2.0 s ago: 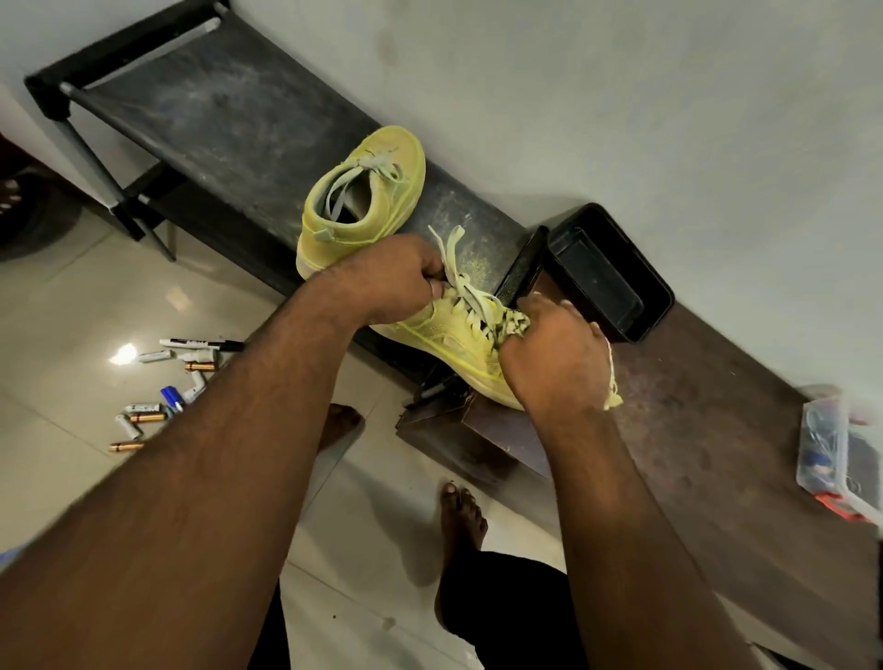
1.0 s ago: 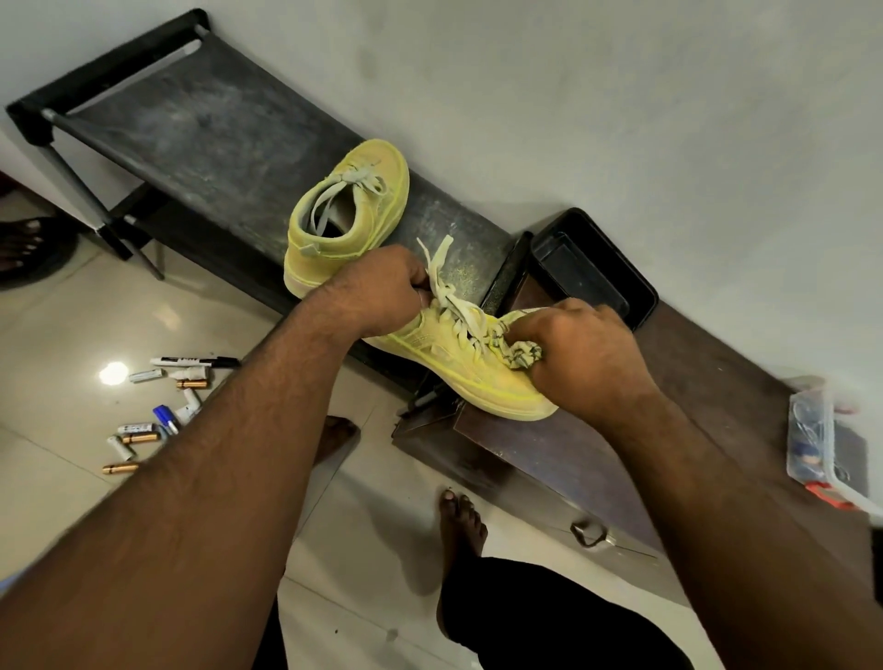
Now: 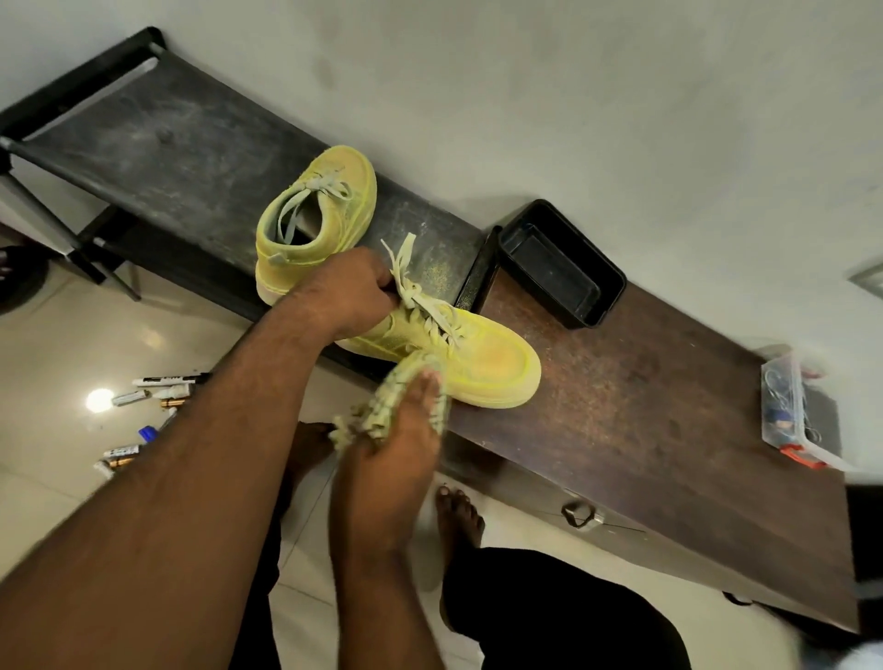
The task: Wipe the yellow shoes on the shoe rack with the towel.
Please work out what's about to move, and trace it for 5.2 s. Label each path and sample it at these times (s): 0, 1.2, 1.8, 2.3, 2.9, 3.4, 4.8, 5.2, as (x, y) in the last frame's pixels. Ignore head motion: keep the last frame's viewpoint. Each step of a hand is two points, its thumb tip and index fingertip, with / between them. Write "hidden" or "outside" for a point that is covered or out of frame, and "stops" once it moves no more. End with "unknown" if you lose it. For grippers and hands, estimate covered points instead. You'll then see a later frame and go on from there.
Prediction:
yellow sneaker: (444, 345) (441, 345) (427, 344) (430, 346) (431, 346) (432, 353) (450, 363) (440, 373)
yellow checked towel: (397, 398) (519, 324) (488, 330) (511, 325) (497, 331) (501, 335) (483, 320) (513, 406)
left hand: (400, 292)/(393, 300) (400, 301)/(417, 298) (399, 299)/(414, 293) (401, 298)/(413, 293) (400, 298)/(412, 292) (394, 294)/(394, 306) (423, 288)/(405, 301) (426, 285)/(406, 308)
right hand: (371, 431)/(430, 354) (514, 347)/(502, 311) (492, 348)/(483, 310) (507, 345)/(501, 308) (508, 360)/(492, 312) (502, 364)/(478, 327) (481, 332)/(449, 300) (528, 419)/(486, 361)

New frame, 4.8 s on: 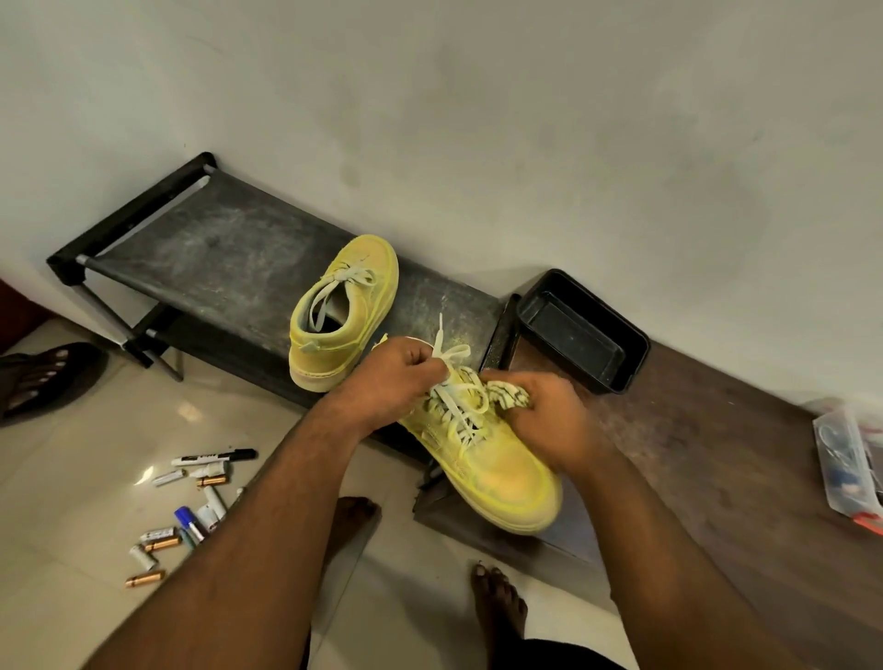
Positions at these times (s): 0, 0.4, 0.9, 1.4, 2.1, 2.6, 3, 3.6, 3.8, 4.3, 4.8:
yellow sneaker: (476, 442) (468, 451) (473, 443) (478, 472) (472, 473) (453, 462) (442, 466) (442, 461) (443, 470) (455, 460) (429, 457)
yellow checked towel: (506, 395) (544, 485) (544, 443) (522, 375) (520, 415) (486, 370) (476, 419) (475, 378) (461, 394) (483, 375) (472, 378)
left hand: (446, 367)/(429, 383) (449, 364)/(431, 386) (446, 361)/(433, 376) (457, 369)/(438, 383) (454, 381)/(429, 389) (440, 385)/(432, 393) (448, 377)/(433, 395) (439, 370)/(442, 394) (432, 362)/(424, 386) (430, 364)/(436, 381) (432, 381)/(457, 373)
right hand: (505, 407)/(472, 377) (561, 499)/(513, 439) (534, 450)/(499, 417) (537, 383)/(500, 345) (534, 431)/(501, 384) (504, 391)/(480, 346) (488, 451)/(468, 387) (479, 417)/(475, 357) (469, 436)/(439, 392) (490, 401)/(469, 359) (483, 406)/(458, 373)

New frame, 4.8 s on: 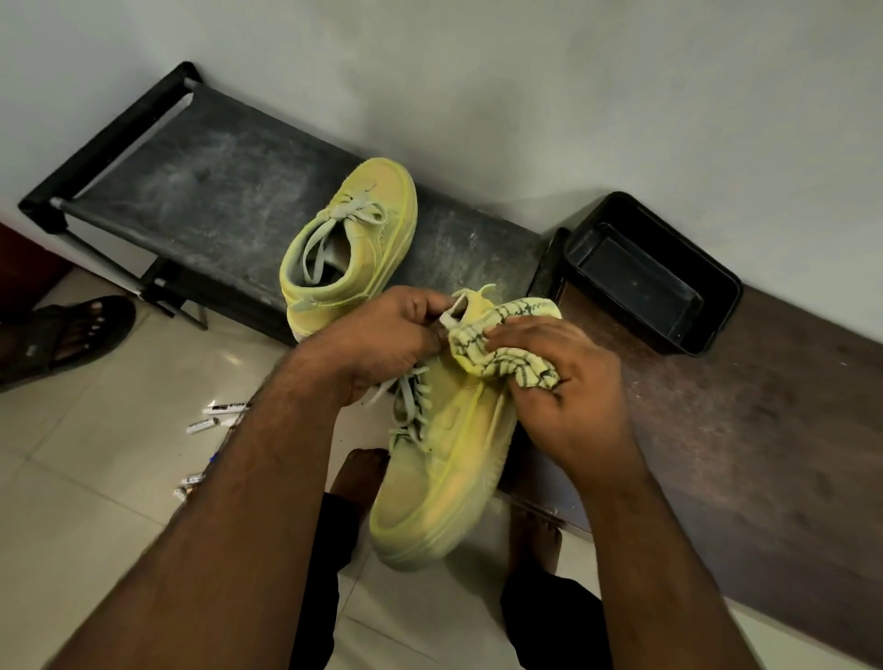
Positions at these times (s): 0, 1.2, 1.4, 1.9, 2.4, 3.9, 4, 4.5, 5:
yellow sneaker: (450, 435) (439, 433) (453, 428) (462, 411) (446, 419) (463, 396) (465, 394) (490, 426) (480, 446)
yellow checked towel: (502, 343) (496, 364) (509, 355) (529, 546) (500, 326) (490, 378) (494, 436) (492, 299) (529, 345)
left hand: (453, 344)/(485, 333) (449, 317)/(448, 339) (450, 310)/(450, 324) (441, 299)/(439, 310) (422, 292)/(423, 310) (433, 312)/(420, 302) (419, 297)/(411, 291) (472, 311)/(477, 323) (480, 319)/(474, 321)
right hand: (516, 377)/(485, 337) (501, 391)/(478, 359) (514, 378)/(497, 332) (531, 517)/(490, 451) (491, 375)/(471, 319) (505, 420)/(471, 364) (503, 473)/(457, 403) (530, 301)/(510, 295) (562, 352)/(532, 310)

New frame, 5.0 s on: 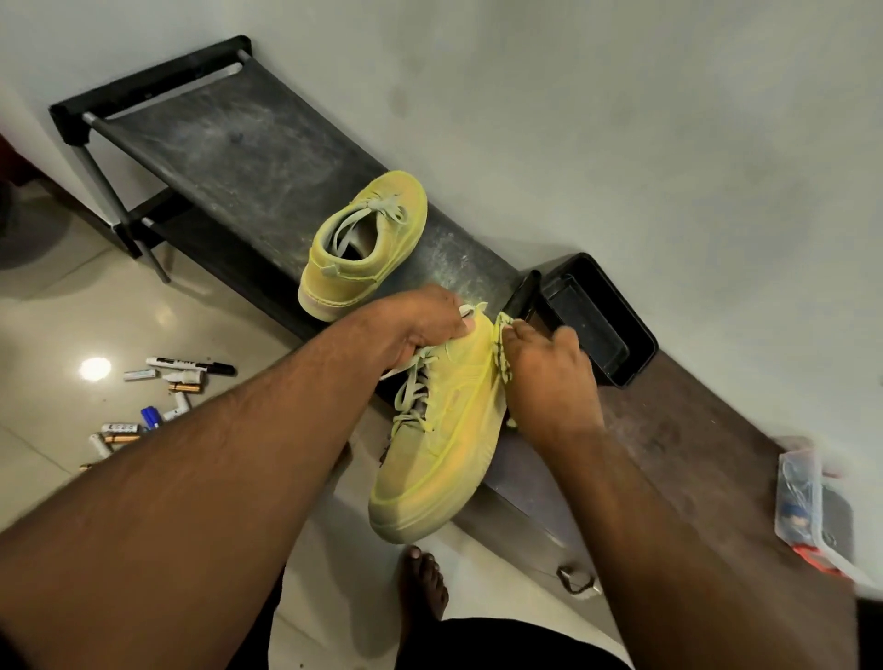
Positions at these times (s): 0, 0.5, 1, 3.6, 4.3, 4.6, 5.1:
yellow sneaker: (444, 426) (444, 425) (446, 424) (452, 396) (443, 410) (428, 405) (434, 417)
yellow checked towel: (504, 348) (523, 368) (516, 337) (407, 463) (502, 324) (517, 347) (527, 405)
left hand: (469, 320)/(459, 323) (478, 324)/(478, 326) (482, 322)/(473, 318) (467, 318)/(452, 318) (475, 313)/(465, 315) (482, 346)/(494, 323) (504, 376)/(512, 365)
right hand: (529, 358)/(511, 322) (523, 457)/(522, 385) (533, 366)/(515, 344) (409, 529)/(384, 526) (526, 347)/(497, 301) (528, 385)/(519, 319) (546, 426)/(536, 377)

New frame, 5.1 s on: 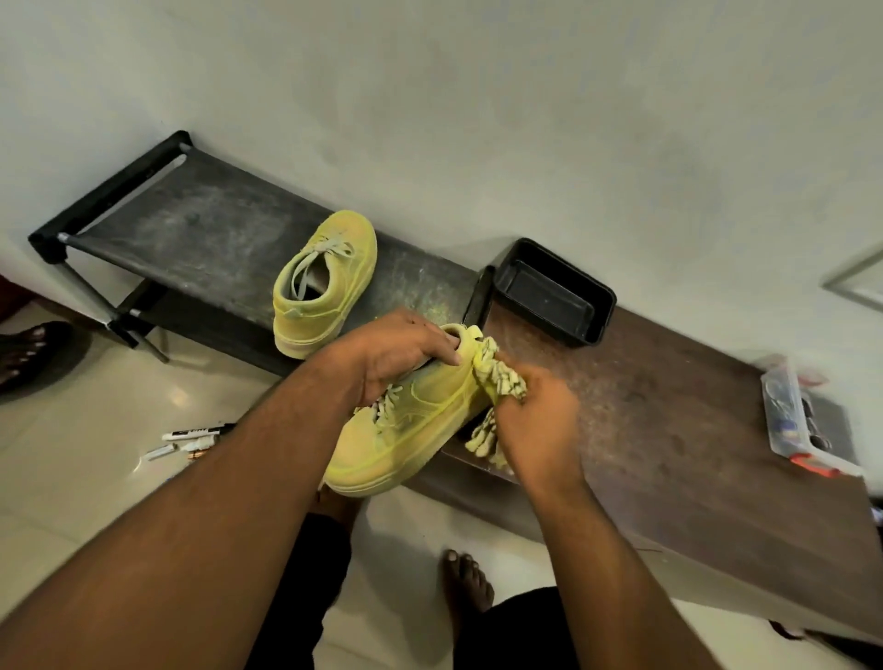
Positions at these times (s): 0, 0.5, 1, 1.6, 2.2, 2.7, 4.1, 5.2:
yellow sneaker: (408, 417) (426, 413) (428, 411) (438, 425) (433, 427) (405, 434) (234, 248) (251, 258)
yellow checked towel: (493, 387) (511, 374) (513, 401) (508, 382) (533, 453) (472, 516) (388, 305) (551, 280)
left hand: (461, 366)/(466, 355) (490, 359)/(482, 385) (484, 364)/(476, 385) (484, 386)/(454, 390) (485, 376)/(452, 385) (434, 414)/(425, 425) (179, 299)/(200, 297) (507, 308)/(508, 264)
right hand: (512, 401)/(495, 360) (525, 402)/(507, 347) (515, 407)/(513, 362) (508, 394)/(491, 369) (541, 445)/(520, 439) (501, 543)/(457, 489) (392, 301)/(375, 268) (576, 290)/(563, 283)

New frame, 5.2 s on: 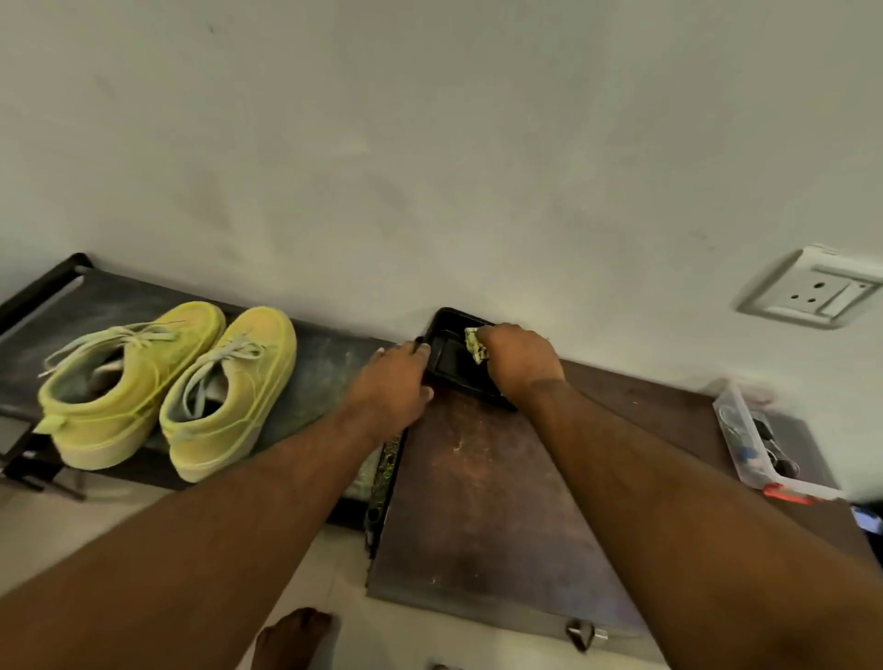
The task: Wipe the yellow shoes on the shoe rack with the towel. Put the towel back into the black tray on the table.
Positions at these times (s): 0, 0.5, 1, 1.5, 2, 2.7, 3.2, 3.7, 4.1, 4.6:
yellow checked towel: (476, 345) (474, 356) (505, 358) stops
brown cabinet door with metal latch: (476, 615) (476, 615) (476, 615) (476, 615) (489, 628) outside outside outside outside outside
left hand: (432, 384)/(428, 337) (441, 387)/(430, 336) (449, 609)/(447, 540) outside/(588, 650) outside outside outside outside outside outside/(547, 638)
right hand: (500, 353)/(487, 347) (479, 351)/(471, 328) (526, 534)/(482, 483) outside/(653, 661) outside/(655, 651) outside outside outside outside outside

